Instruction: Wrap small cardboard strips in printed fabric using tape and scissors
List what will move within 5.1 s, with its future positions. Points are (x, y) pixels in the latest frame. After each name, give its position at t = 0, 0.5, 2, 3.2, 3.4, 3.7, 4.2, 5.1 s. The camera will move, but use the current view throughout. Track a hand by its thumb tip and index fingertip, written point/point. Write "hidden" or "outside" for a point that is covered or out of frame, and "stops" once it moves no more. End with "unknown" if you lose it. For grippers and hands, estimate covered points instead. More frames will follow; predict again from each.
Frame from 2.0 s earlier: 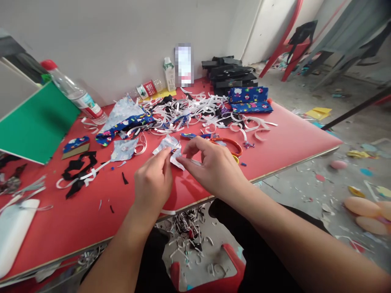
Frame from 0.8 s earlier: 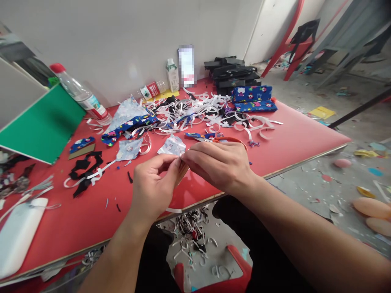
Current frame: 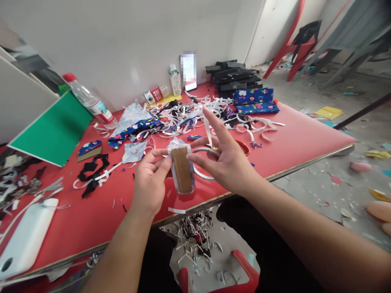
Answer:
cardboard strip with blue printed fabric: (182, 169) (181, 167) (182, 166) (182, 165) (179, 163) (179, 162) (186, 162) (176, 165)
thin white tape roll: (205, 163) (211, 152) (208, 166) (202, 173) (206, 167) (212, 178) (210, 171) (215, 170)
left hand: (173, 155)/(168, 153) (179, 157)/(171, 157) (180, 155)/(188, 158) (179, 156)/(189, 159) (172, 156)/(183, 158) (170, 158)/(179, 156) (177, 160)/(188, 157) (170, 155)/(157, 147)
right hand: (192, 154)/(198, 110) (198, 149)/(189, 144) (190, 162)/(191, 157) (186, 168)/(179, 149) (189, 164)/(184, 155) (195, 160)/(187, 160) (191, 157)/(193, 155) (196, 158)/(194, 154)

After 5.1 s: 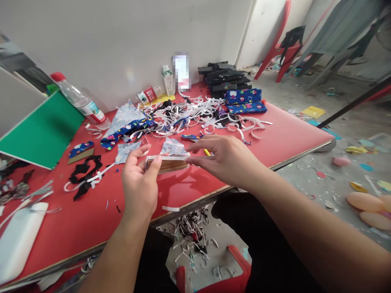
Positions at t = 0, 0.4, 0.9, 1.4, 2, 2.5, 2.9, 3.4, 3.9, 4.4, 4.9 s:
cardboard strip with blue printed fabric: (169, 164) (170, 165) (169, 165) (177, 172) (177, 161) (178, 166) (176, 167) (179, 165) (179, 166) (176, 188) (168, 171)
thin white tape roll: (207, 168) (209, 167) (207, 165) hidden hidden (202, 170) hidden hidden hidden hidden (202, 148)
left hand: (163, 154)/(150, 146) (160, 155)/(147, 146) (158, 156)/(147, 143) (177, 167)/(180, 167) (172, 163)/(172, 164) (172, 164)/(177, 166) (169, 165)/(174, 167) (175, 167)/(181, 165) (176, 166)/(182, 165) (180, 163)/(182, 170) (163, 156)/(159, 153)
right hand: (188, 157)/(186, 152) (189, 153)/(187, 154) (186, 153)/(192, 160) (186, 161)/(193, 165) (185, 161)/(193, 166) (184, 157)/(184, 158) (182, 165)/(184, 164) (187, 160)/(184, 161) (186, 158)/(185, 162) (188, 160)/(182, 164) (203, 135)/(213, 106)

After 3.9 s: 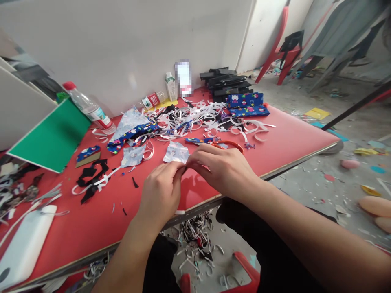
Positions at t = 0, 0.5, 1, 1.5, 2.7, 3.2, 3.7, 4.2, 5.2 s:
cardboard strip with blue printed fabric: (184, 169) (182, 191) (173, 174) (183, 161) (198, 164) (197, 168) (184, 170) (186, 169) (188, 180)
thin white tape roll: hidden hidden (208, 152) hidden (198, 145) stops
left hand: (181, 169)/(188, 168) (185, 166)/(187, 173) (169, 159)/(165, 157) (175, 158)/(154, 144) (190, 170)/(184, 189) (198, 171)/(192, 190) (173, 152)/(178, 177) (179, 156)/(182, 160) (181, 163)/(188, 166)
right hand: (191, 161)/(190, 165) (193, 163)/(187, 167) (208, 138)/(217, 111) (204, 142)/(191, 134) (194, 144)/(194, 147) (193, 145)/(198, 159) (174, 153)/(185, 170) (186, 159)/(185, 161) (190, 170)/(183, 172)

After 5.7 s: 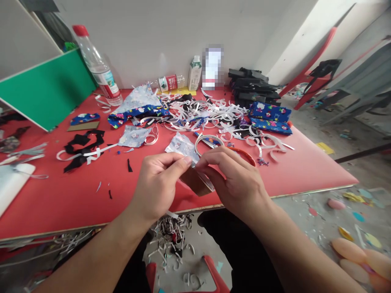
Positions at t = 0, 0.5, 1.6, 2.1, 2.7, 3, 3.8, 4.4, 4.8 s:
cardboard strip with blue printed fabric: (197, 180) (161, 150) (200, 167) (197, 176) (197, 179) (190, 178) (196, 179) (191, 180) (200, 170)
left hand: (192, 156)/(200, 165) (141, 130)/(140, 138) (189, 168)/(194, 162) (179, 149)/(189, 162) (191, 161)/(192, 179) (190, 156)/(186, 181) (189, 161)/(189, 180) (182, 154)/(187, 173) (198, 167)/(193, 183)
right hand: (201, 166)/(199, 172) (230, 149)/(227, 153) (204, 162)/(200, 165) (197, 173)/(203, 165) (199, 165)/(195, 155) (192, 162)/(189, 159) (197, 155)/(196, 156) (191, 158)/(187, 159) (203, 149)/(203, 153)

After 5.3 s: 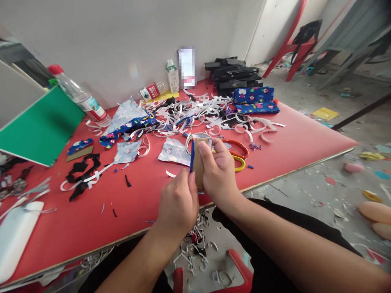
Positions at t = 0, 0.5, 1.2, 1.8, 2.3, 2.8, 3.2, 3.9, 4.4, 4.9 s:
cardboard strip with blue printed fabric: (199, 165) (197, 161) (187, 172) (185, 178) (184, 179) (184, 182) (185, 183) (185, 183) (184, 185) (186, 186)
left hand: (192, 175)/(192, 190) (181, 170)/(188, 197) (175, 161)/(178, 158) (178, 164)/(181, 168) (177, 166)/(183, 170) (175, 166)/(182, 172) (176, 166)/(182, 170) (177, 167)/(184, 174) (176, 166)/(181, 177) (176, 167)/(180, 177)
right hand: (200, 142)/(202, 149) (203, 135)/(204, 142) (177, 160)/(178, 163) (182, 169)/(180, 172) (181, 173)/(180, 174) (183, 176)/(177, 174) (186, 176)/(180, 175) (187, 175)/(182, 177) (185, 177)/(184, 186) (184, 176)/(185, 181)

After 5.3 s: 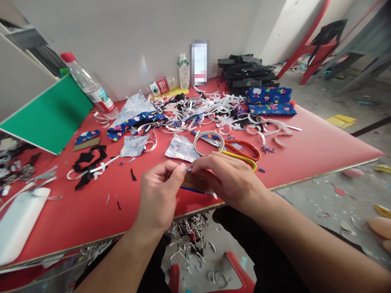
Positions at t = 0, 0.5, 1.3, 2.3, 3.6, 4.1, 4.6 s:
cardboard strip with blue printed fabric: (197, 181) (197, 181) (196, 181) (185, 168) (190, 163) stops
left hand: (187, 163)/(190, 176) (188, 165)/(194, 176) (183, 161)/(185, 172) (160, 148)/(158, 156) (188, 171)/(186, 163) (177, 163)/(180, 160) (186, 163)/(178, 162)
right hand: (196, 173)/(195, 177) (197, 172)/(194, 173) (197, 176)/(197, 176) (210, 160)/(203, 167) (202, 164)/(193, 164) (197, 173)/(194, 168) (190, 170)/(189, 159)

